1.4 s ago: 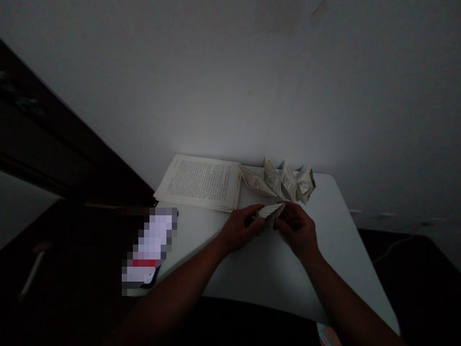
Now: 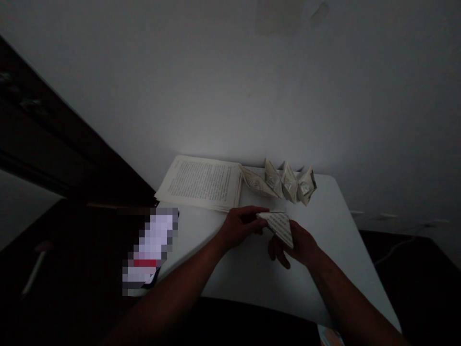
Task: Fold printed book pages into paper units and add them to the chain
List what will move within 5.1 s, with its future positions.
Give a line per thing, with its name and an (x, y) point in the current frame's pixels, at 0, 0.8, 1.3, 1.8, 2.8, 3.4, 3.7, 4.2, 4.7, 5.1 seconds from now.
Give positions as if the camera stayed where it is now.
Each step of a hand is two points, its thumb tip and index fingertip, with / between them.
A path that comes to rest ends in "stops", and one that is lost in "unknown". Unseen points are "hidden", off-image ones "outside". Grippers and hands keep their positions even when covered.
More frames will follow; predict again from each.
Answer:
folded printed paper boat: (279, 224) (266, 209) (265, 208) (264, 212) (263, 222) (267, 219) (268, 214) (262, 218) (266, 221) (266, 223)
left hand: (268, 223)/(269, 212) (257, 207)/(257, 205) (258, 208)/(257, 207) (259, 211)/(261, 207) (264, 224)/(268, 223) (260, 216)/(267, 213) (259, 215)/(265, 206) (269, 241)/(265, 204) (263, 221)/(262, 217) (261, 218)/(259, 220)
right hand: (279, 226)/(262, 228) (285, 217)/(285, 202) (279, 215)/(278, 210) (279, 217)/(275, 211) (275, 222)/(274, 222) (278, 219)/(275, 217) (282, 216)/(279, 213) (276, 219)/(272, 219) (279, 217)/(273, 219) (271, 223)/(270, 226)

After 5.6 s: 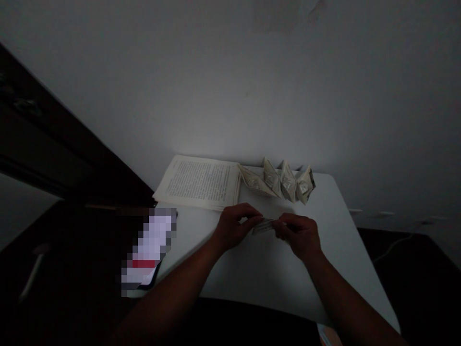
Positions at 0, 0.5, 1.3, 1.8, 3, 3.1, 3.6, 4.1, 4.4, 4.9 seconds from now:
folded printed paper boat: (263, 226) (262, 238) (263, 238) (263, 236) (259, 224) (259, 224) (265, 215) (264, 214) (264, 219) (266, 228)
left hand: (262, 218)/(261, 221) (267, 230)/(264, 235) (267, 230)/(260, 237) (267, 227)/(260, 234) (259, 210)/(254, 223) (259, 210)/(255, 225) (264, 219)/(259, 228) stops
right hand: (273, 224)/(278, 236) (269, 230)/(278, 243) (270, 225)/(279, 241) (271, 224)/(279, 240) (271, 222)/(266, 214) (271, 222)/(266, 218) (267, 224)/(271, 231) (268, 222)/(270, 231) (268, 221)/(269, 228) (267, 223)/(267, 227)

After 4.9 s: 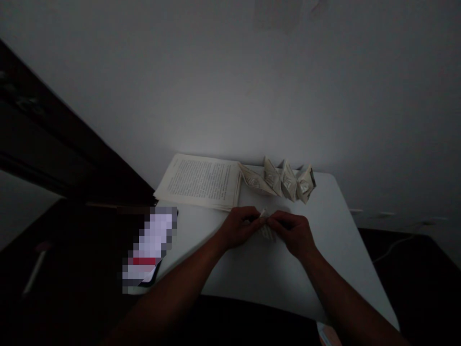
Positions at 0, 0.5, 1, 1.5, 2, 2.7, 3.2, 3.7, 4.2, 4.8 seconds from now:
folded printed paper boat: (266, 227) (262, 232) (262, 238) (265, 231) (270, 219) (263, 213) (263, 219) (265, 217) (263, 228) (264, 231)
left hand: (264, 220)/(256, 228) (264, 221)/(258, 228) (266, 226)/(256, 233) (265, 221)/(259, 233) (261, 212)/(267, 229) (262, 216)/(257, 216) (263, 216)/(263, 219) (260, 213)/(257, 201) (262, 217)/(262, 219) (264, 217)/(261, 223)
right hand: (267, 222)/(267, 227) (265, 222)/(265, 225) (266, 223)/(266, 226) (271, 217)/(271, 219) (280, 209)/(277, 212) (267, 223)/(265, 209) (268, 223)/(266, 213) (273, 218)/(275, 199) (267, 221)/(266, 223) (268, 219)/(269, 226)

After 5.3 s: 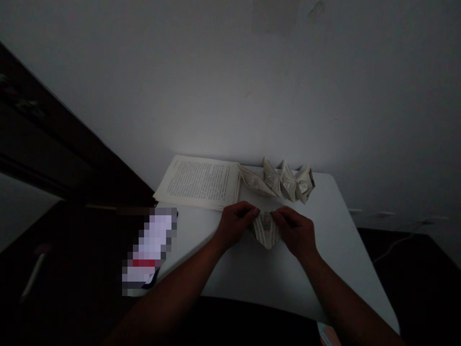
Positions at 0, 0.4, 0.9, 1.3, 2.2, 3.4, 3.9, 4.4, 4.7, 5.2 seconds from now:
folded printed paper boat: (266, 230) (265, 226) (265, 219) (265, 208) (264, 206) (263, 228) (263, 230) (267, 225) (269, 219) (268, 223)
left hand: (259, 212)/(256, 217) (255, 207)/(254, 212) (247, 201)/(247, 205) (236, 196)/(236, 199) (236, 194)/(233, 199) (248, 227)/(252, 224) (259, 244)/(254, 231) (257, 227)/(258, 226) (263, 223)/(263, 221) (266, 225)/(267, 223)
right hand: (274, 215)/(272, 220) (279, 212)/(275, 216) (285, 210)/(283, 210) (294, 206)/(292, 207) (291, 202)/(292, 207) (283, 228)/(273, 227) (275, 238)/(272, 230) (273, 232)/(271, 226) (269, 223)/(272, 227) (269, 225)/(266, 225)

